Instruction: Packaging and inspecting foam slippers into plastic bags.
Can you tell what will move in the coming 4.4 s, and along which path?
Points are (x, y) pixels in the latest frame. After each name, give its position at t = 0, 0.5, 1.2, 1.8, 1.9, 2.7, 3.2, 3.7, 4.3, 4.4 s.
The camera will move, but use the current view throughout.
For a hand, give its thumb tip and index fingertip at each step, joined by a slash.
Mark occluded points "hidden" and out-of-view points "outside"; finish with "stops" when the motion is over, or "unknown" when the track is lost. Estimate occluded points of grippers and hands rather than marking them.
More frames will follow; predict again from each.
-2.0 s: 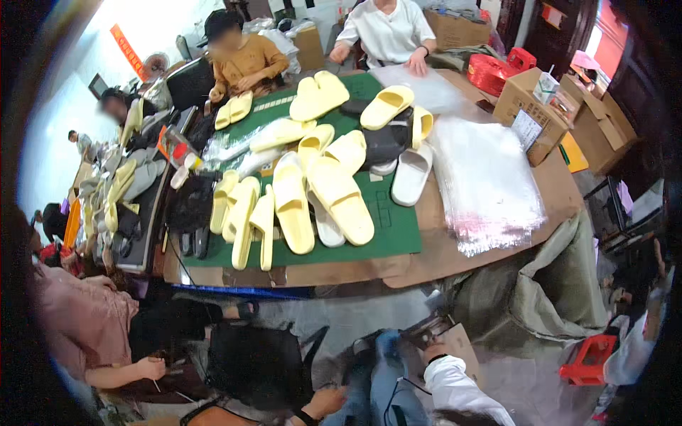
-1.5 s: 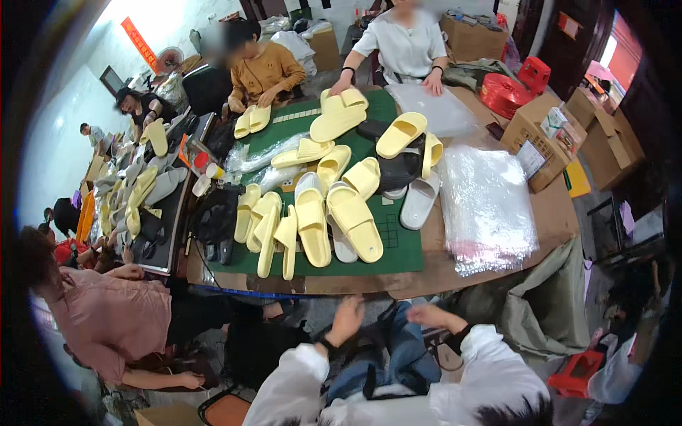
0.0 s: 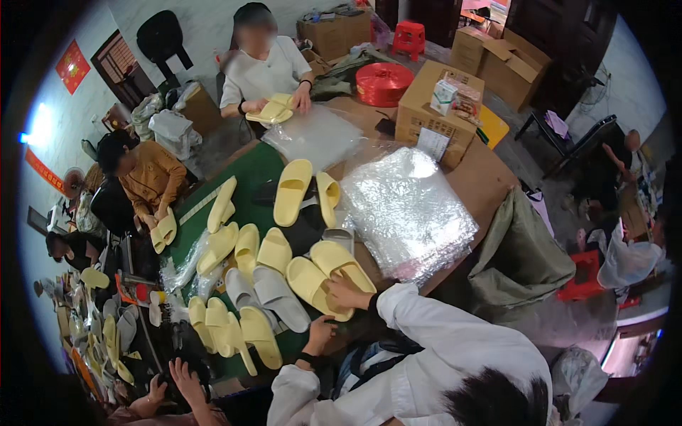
pair of yellow foam slippers: (328, 279) (439, 207) (471, 260) (471, 234) (469, 233) (417, 208) (479, 266) (540, 277) (520, 257) (520, 259)
clear plastic bag: (409, 216) (409, 216) (413, 207) (412, 206) (409, 205) (437, 202) (494, 271) (542, 281) (528, 259) (527, 260)
left hand: (331, 325)/(335, 318) (357, 232)/(359, 219) (408, 224)/(404, 217) (422, 239)/(417, 220) (427, 243)/(425, 224) (424, 251)/(427, 234) (481, 304)/(498, 289) (468, 287)/(477, 277) (450, 284)/(454, 277) (447, 285)/(449, 279)
right hand: (329, 297)/(324, 285) (449, 226)/(447, 209) (484, 258)/(472, 252) (474, 243)/(473, 241) (472, 245)/(472, 241) (417, 219)/(413, 206) (491, 271)/(494, 265) (543, 280)/(537, 281) (527, 263)/(524, 266) (530, 264)/(528, 266)

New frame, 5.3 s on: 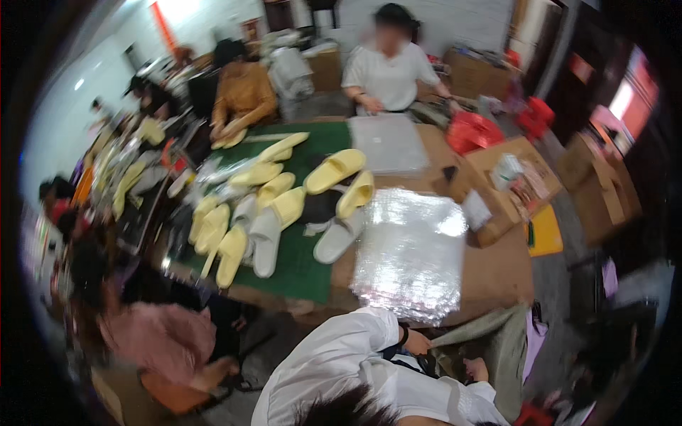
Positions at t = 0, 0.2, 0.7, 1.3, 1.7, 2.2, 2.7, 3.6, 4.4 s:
pair of yellow foam slippers: (226, 256) (226, 256) (226, 256) (234, 255) (227, 227) (388, 252) (418, 258) stops
left hand: (414, 351)/(417, 351) (410, 338)/(421, 336) (265, 258)/(253, 243) (229, 258)/(226, 239) (225, 229)/(216, 218) (379, 255)/(379, 232) (388, 301)/(397, 287) (275, 329)/(277, 327) (376, 270)/(385, 267)
right hand: (467, 359)/(470, 366) (464, 297)/(468, 303) (349, 275)/(352, 274) (343, 278)/(348, 277) (325, 274)/(331, 270) (400, 271)/(425, 255) (439, 264)/(450, 250) (416, 263)/(418, 263) (419, 265)/(426, 255)

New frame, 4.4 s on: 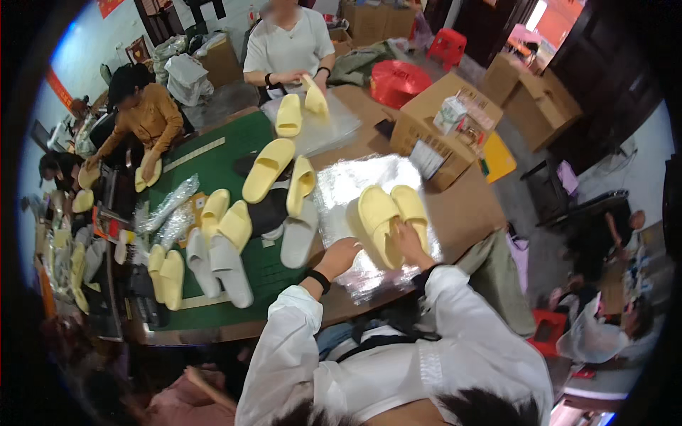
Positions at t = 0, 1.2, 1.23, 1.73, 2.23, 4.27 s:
pair of yellow foam slippers: (392, 223) (428, 301) (430, 301) (433, 285) (441, 301) (507, 314)
clear plastic bag: (371, 224) (398, 237) (399, 237) (398, 224) (402, 227) (505, 324)
left hand: (352, 253)/(360, 246) (371, 278)/(372, 275) (373, 273)/(373, 271) (385, 242)/(383, 242) (395, 252)/(395, 251) (434, 299)/(451, 290)
right hand: (392, 232)/(395, 220) (439, 314)/(442, 312) (440, 314)/(441, 311) (439, 299)/(437, 290) (450, 297)/(446, 294) (484, 318)/(482, 319)

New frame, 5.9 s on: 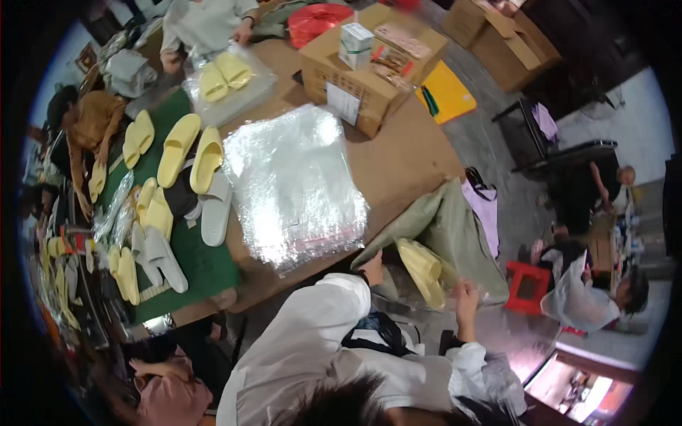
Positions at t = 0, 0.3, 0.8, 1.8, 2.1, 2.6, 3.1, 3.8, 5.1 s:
pair of grey foam slippers: (158, 257) (158, 257) (158, 257) (160, 243) (133, 246) (257, 205) (290, 199) (303, 201) (343, 270)
left hand: (380, 276)/(381, 271) (383, 305)/(385, 303) (328, 237)/(331, 221) (157, 242)/(148, 231) (129, 251)/(121, 246) (258, 216)/(241, 185) (301, 207)/(277, 186) (308, 235)/(300, 205) (283, 221)/(287, 205)
right hand: (465, 283)/(461, 285) (415, 291)/(424, 275) (387, 280)/(388, 276) (292, 294)/(293, 286) (293, 285)/(295, 277) (287, 232)/(298, 204) (321, 194)/(334, 176) (336, 195)/(343, 185) (351, 270)/(347, 263)

